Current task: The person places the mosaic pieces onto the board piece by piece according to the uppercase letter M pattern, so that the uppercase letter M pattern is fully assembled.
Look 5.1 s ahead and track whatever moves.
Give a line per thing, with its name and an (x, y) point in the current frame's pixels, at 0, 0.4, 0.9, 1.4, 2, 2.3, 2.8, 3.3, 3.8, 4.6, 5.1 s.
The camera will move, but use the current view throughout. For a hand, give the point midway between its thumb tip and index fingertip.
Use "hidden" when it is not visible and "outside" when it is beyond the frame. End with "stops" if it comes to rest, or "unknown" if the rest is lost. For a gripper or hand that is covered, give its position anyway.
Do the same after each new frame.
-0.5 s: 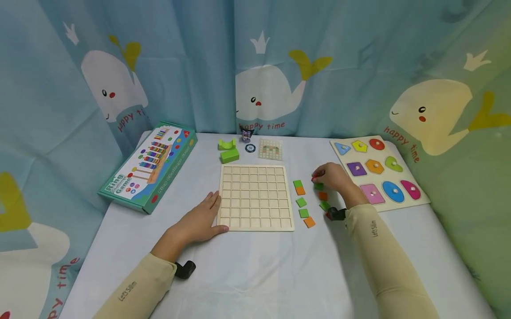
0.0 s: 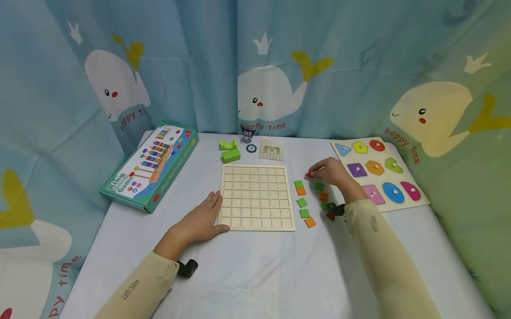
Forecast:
red quarter-circle tile: (309, 175) (296, 170) (272, 172) (249, 180) (236, 186) stops
right hand: (320, 173) (306, 169) (283, 170) (259, 179) (246, 184) (245, 184) (247, 182) (265, 177) (290, 175) (322, 181) (328, 186)

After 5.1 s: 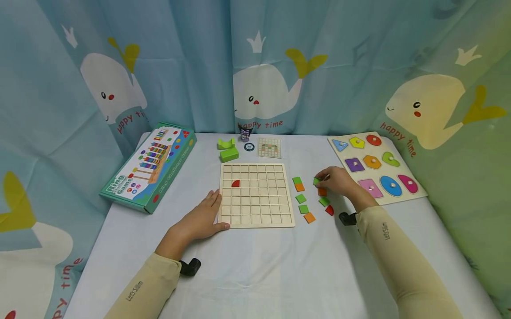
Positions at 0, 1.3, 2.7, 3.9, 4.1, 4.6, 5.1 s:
green square tile: (317, 182) (281, 175) (246, 182) stops
right hand: (326, 182) (292, 172) (256, 180) (264, 178) (271, 177) (288, 177) (304, 181)

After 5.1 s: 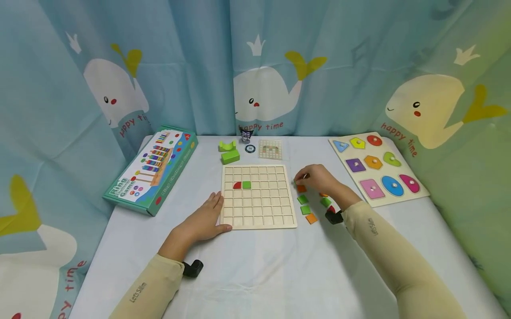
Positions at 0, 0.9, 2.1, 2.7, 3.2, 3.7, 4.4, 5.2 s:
orange square tile: (323, 194) (324, 192) (309, 184) (289, 183) (277, 182) (266, 183) (255, 185) (256, 185)
right hand: (306, 182) (330, 192) (318, 181) (299, 180) (286, 180) (275, 180) (264, 182) (268, 180)

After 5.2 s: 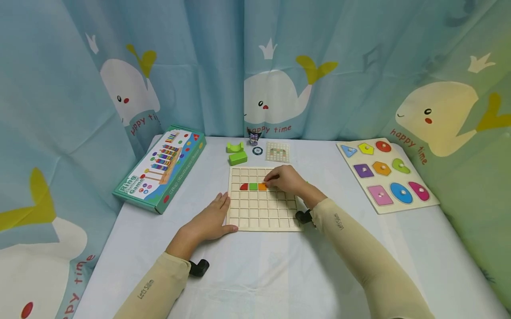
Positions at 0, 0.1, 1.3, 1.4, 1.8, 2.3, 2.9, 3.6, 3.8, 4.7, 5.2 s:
green square tile: (333, 207) (333, 207) (333, 207) (333, 207) (333, 207) (332, 205) (330, 204) (314, 195) (308, 191) (279, 186) (271, 187)
right hand: (274, 183) (280, 182) (322, 193) (325, 194) (334, 200) (341, 206) (340, 203) (325, 193) (319, 189) (289, 182) (280, 183)

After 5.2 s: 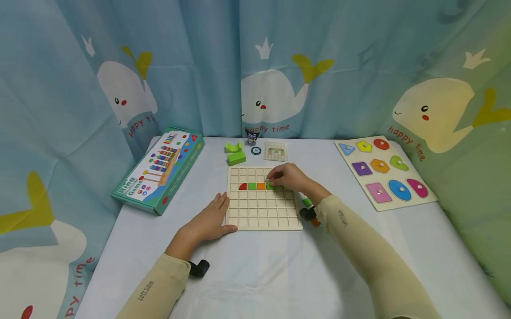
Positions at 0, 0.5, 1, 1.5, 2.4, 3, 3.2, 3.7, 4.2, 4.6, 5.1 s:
red quarter-circle tile: (337, 214) (337, 214) (337, 214) (337, 214) (337, 214) (338, 213) (337, 213) (335, 212) (326, 205) (309, 195) (291, 188)
right hand: (278, 182) (277, 182) (287, 182) (306, 188) (340, 204) (345, 214) (346, 215) (343, 214) (335, 206) (317, 196) (300, 187)

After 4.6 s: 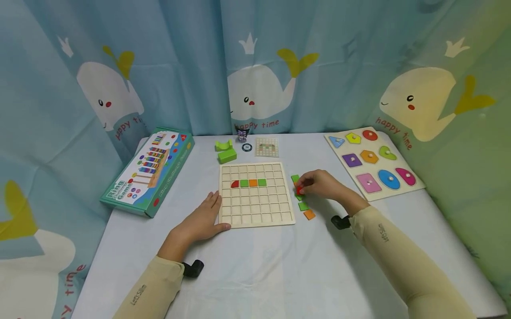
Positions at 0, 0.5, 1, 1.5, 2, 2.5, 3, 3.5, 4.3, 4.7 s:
red quarter-circle tile: (300, 190) (283, 183) (274, 181) stops
green square tile: (295, 178) hidden hidden hidden hidden hidden (295, 178) (296, 178) (285, 177) (273, 178)
right hand: (309, 190) (291, 182) (281, 179) (278, 180) (279, 178) (294, 175) (305, 176) (306, 176) (295, 174) (282, 175)

